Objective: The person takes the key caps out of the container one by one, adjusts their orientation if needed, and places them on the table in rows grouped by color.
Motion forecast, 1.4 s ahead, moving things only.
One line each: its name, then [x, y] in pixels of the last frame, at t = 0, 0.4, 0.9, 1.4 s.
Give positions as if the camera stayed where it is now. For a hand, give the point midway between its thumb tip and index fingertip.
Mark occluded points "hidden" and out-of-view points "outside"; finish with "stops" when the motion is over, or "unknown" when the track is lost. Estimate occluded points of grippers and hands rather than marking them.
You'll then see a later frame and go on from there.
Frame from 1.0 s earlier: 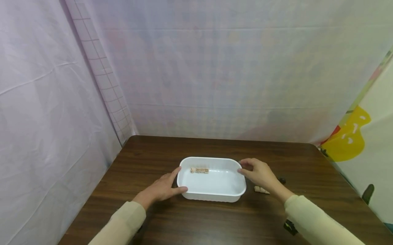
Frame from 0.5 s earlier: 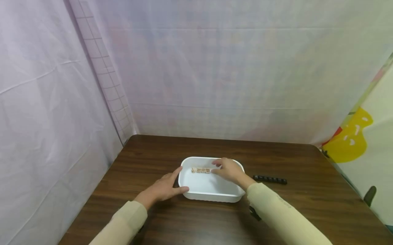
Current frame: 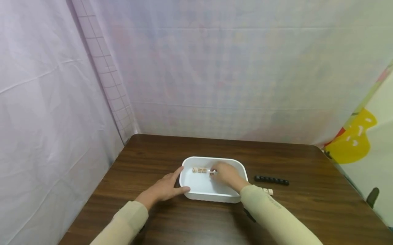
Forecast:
cream key cap: [212, 171] [213, 174] [216, 168] [241, 165]
right hand: [216, 172] [216, 174] [220, 167] [242, 165]

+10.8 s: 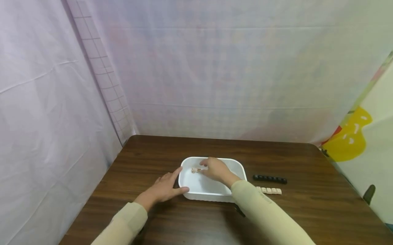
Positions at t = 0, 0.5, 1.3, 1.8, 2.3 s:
cream key cap: [194, 170] [196, 170] [198, 168] [206, 165] hidden

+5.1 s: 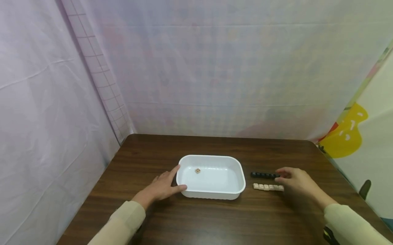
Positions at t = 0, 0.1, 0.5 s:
right hand: [278, 174] [271, 169] [241, 159]

